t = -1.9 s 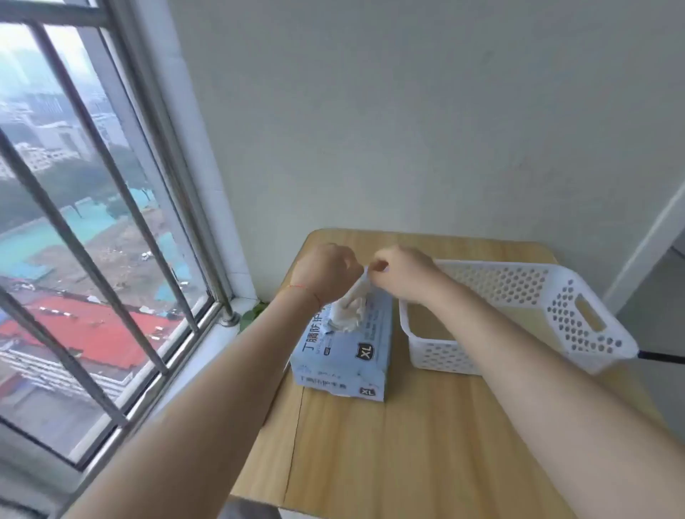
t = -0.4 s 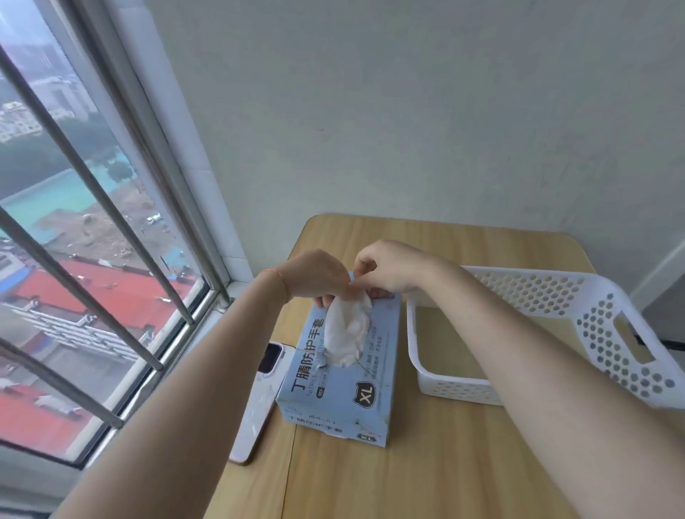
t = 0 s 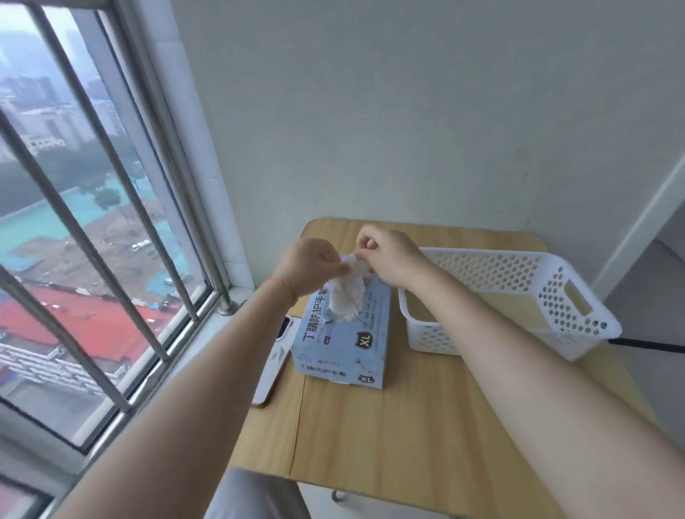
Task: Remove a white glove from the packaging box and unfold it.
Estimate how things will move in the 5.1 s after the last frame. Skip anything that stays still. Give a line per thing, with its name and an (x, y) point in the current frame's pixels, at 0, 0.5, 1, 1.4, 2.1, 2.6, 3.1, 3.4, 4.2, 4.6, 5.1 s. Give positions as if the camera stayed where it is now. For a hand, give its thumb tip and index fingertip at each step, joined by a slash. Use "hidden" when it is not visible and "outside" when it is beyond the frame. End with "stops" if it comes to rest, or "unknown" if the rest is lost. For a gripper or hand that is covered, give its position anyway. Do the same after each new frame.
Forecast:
white disposable glove: (347, 287) (343, 292) (345, 288) (350, 284) (347, 277) (352, 275) (350, 279) (359, 259) (350, 262) (347, 217) (378, 227)
blue glove box: (345, 330) (345, 330) (345, 330) (345, 330) (345, 330) (345, 330) (345, 330) (350, 326) (344, 325) (340, 317) (338, 319)
left hand: (349, 267)/(339, 268) (334, 269)/(322, 277) (330, 264)/(330, 274) (338, 240)/(339, 246) (340, 243)/(335, 244) (333, 252)/(343, 235) (350, 242)/(351, 244) (325, 256)/(335, 234) (332, 303)/(333, 281) (323, 296)/(317, 276) (356, 234)/(366, 228)
right hand: (358, 249)/(363, 254) (364, 282)/(360, 283) (349, 266)/(346, 257) (341, 276)/(354, 272) (334, 234)/(351, 240) (369, 243)/(359, 248) (350, 265)/(357, 263) (353, 223)/(375, 231) (350, 229)/(361, 233) (361, 182)/(373, 188) (385, 175)/(376, 184)

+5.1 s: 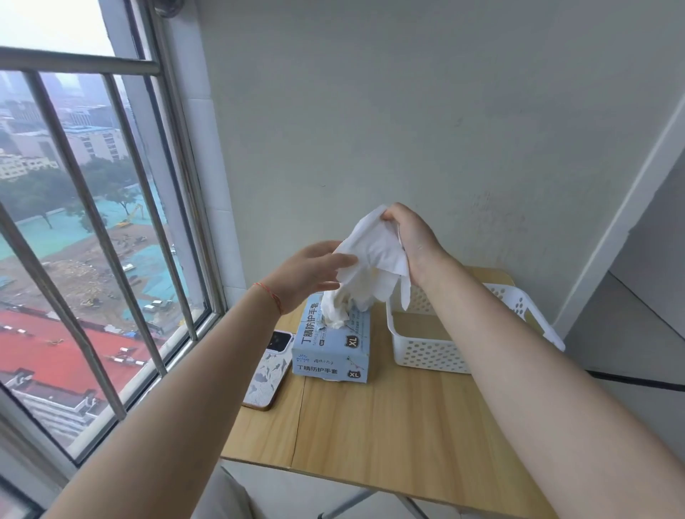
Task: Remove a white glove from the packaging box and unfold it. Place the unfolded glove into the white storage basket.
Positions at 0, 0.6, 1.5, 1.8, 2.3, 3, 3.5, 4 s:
white disposable glove: (371, 258) (355, 295) (391, 277) (392, 290) (399, 297) (429, 301) (455, 330) (443, 331)
white perforated storage basket: (470, 326) (470, 326) (470, 326) (470, 326) (470, 326) (470, 326) (470, 326) (441, 331)
left hand: (355, 262)/(362, 258) (347, 237)/(349, 243) (380, 278)/(384, 271) (376, 267)/(385, 266) (391, 295)/(392, 305) (417, 272)/(411, 279) (444, 312)/(441, 302) (442, 342)/(434, 312)
right hand: (378, 218)/(370, 224) (370, 224)/(380, 239) (392, 222)/(406, 216) (410, 233)/(424, 229) (402, 234)/(420, 231) (472, 296)/(465, 296) (491, 312)/(491, 308) (468, 308)/(459, 307)

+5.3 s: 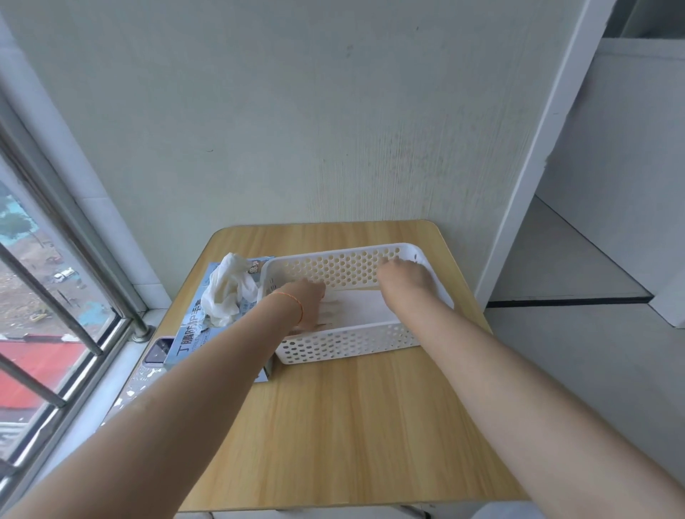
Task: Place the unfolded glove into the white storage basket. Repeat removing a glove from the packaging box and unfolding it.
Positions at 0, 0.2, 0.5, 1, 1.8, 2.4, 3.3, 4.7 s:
white disposable glove: (360, 307) (355, 307) (352, 307) (345, 321) stops
white disposable glove: hidden hidden hidden hidden (231, 282) (230, 286) (214, 280) (205, 266)
white perforated storage basket: (353, 305) (353, 305) (353, 305) (353, 305) (370, 300) (358, 325) stops
left hand: (310, 318)/(319, 292) (304, 300)/(313, 292) (324, 327)/(326, 305) (283, 255)/(297, 252) (235, 274)/(224, 267) (236, 289)/(221, 264) (199, 233)/(197, 239) (170, 230)/(167, 234)
right hand: (404, 290)/(392, 265) (397, 288)/(386, 275) (387, 316)/(387, 297) (360, 263)/(353, 250) (307, 252)/(303, 265) (288, 263)/(285, 266) (200, 241)/(207, 240) (236, 221)/(242, 225)

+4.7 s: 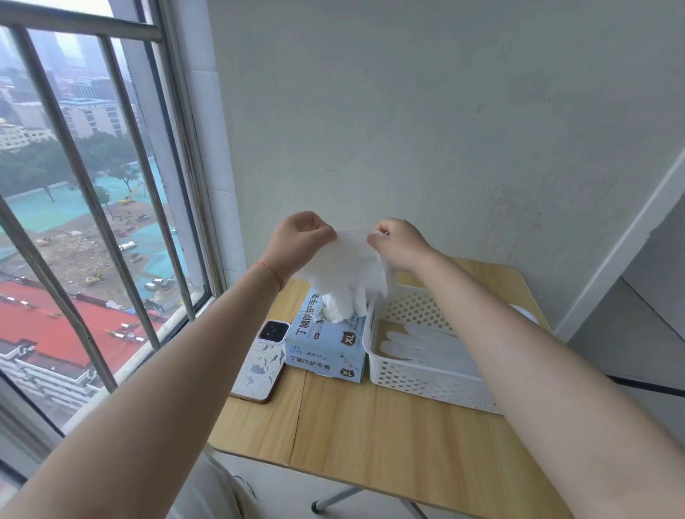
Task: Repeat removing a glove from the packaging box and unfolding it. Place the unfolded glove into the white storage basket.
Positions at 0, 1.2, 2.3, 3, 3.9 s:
white disposable glove: (347, 268) (409, 282) (382, 304) (439, 347) (448, 346)
left hand: (337, 234)/(330, 237) (395, 266)/(397, 263) (367, 277)/(367, 281) (403, 308)/(421, 308) (397, 351)/(398, 350)
right hand: (373, 236)/(380, 241) (411, 210)/(419, 218) (432, 293)/(421, 293) (490, 332)/(480, 337) (487, 325)/(471, 331)

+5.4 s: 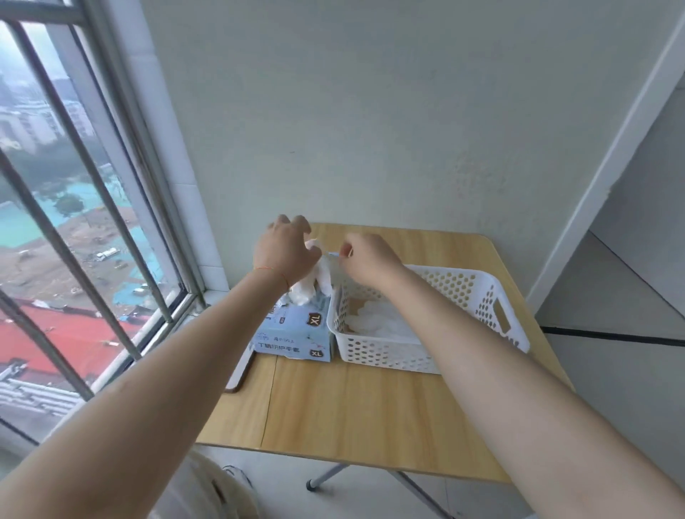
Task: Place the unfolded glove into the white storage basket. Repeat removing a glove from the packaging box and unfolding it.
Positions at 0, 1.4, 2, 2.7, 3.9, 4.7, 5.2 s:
white disposable glove: (318, 272) (314, 253) (306, 232) (356, 240) (360, 282) (362, 246) (320, 259)
left hand: (313, 244)/(308, 234) (280, 245)/(288, 240) (279, 185)/(280, 189) (350, 219)/(346, 236) (340, 229)/(348, 229) (346, 228)/(344, 235) (307, 214)/(309, 223)
right hand: (345, 255)/(344, 258) (296, 215)/(301, 218) (315, 223)/(322, 208) (361, 218)/(357, 225) (344, 246)/(348, 238) (385, 198)/(389, 213) (371, 221)/(375, 231)

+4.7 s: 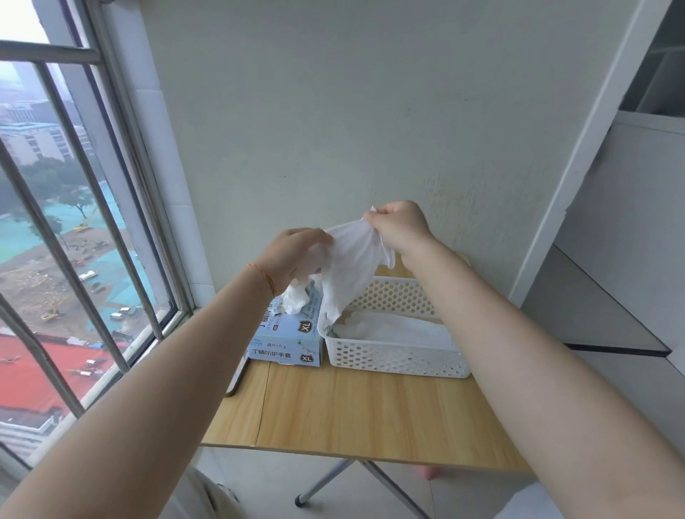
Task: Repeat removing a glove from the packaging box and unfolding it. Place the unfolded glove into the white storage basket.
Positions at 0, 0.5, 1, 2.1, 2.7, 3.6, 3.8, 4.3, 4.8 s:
white disposable glove: (348, 260) (307, 273) (375, 316) (371, 329) stops
white disposable glove: hidden hidden hidden hidden (302, 279) (291, 276) (289, 277) (300, 238) (320, 257)
white perforated storage basket: (400, 326) (400, 326) (400, 326) (400, 326) (405, 319) (417, 317) stops
left hand: (333, 242)/(331, 248) (298, 231)/(301, 239) (370, 292)/(375, 284) (359, 297)/(364, 293) (295, 278)/(286, 280) (279, 252)/(281, 263) (291, 242)/(286, 258) (287, 234)/(284, 233) (316, 239)/(310, 247)
right hand: (366, 216)/(370, 229) (355, 236)/(358, 245) (424, 298)/(416, 291) (437, 308)/(429, 291) (314, 295)/(316, 289) (304, 249)/(299, 243) (293, 243)/(289, 244) (304, 198)/(302, 200) (325, 218)/(325, 223)

